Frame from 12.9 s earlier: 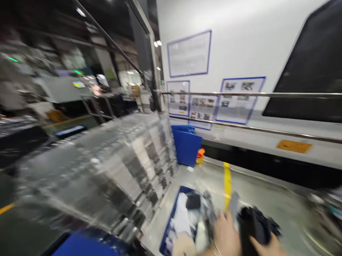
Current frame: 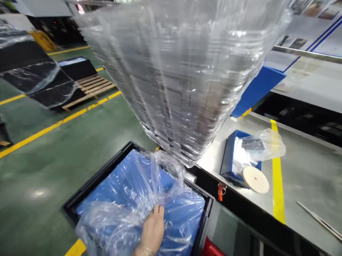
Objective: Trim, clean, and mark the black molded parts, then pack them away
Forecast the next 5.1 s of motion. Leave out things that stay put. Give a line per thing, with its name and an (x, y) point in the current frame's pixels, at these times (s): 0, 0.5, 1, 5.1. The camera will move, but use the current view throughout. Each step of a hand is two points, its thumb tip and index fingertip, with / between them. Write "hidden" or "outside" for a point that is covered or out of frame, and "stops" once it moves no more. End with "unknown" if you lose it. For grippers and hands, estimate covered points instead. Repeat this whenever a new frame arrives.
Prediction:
clear plastic liner bag: (136, 210) (130, 217) (130, 217) (134, 210)
right hand: (177, 208)/(175, 205) (178, 178)/(176, 181) (142, 160)/(153, 153) (144, 202)/(134, 199)

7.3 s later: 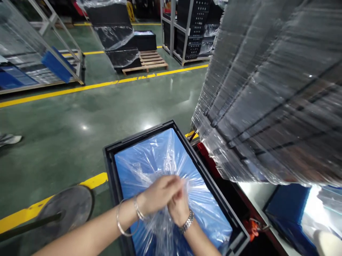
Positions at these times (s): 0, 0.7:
left hand: (181, 180)/(180, 191) (170, 182)/(164, 190)
right hand: (168, 190)/(164, 191) (168, 186)/(177, 192)

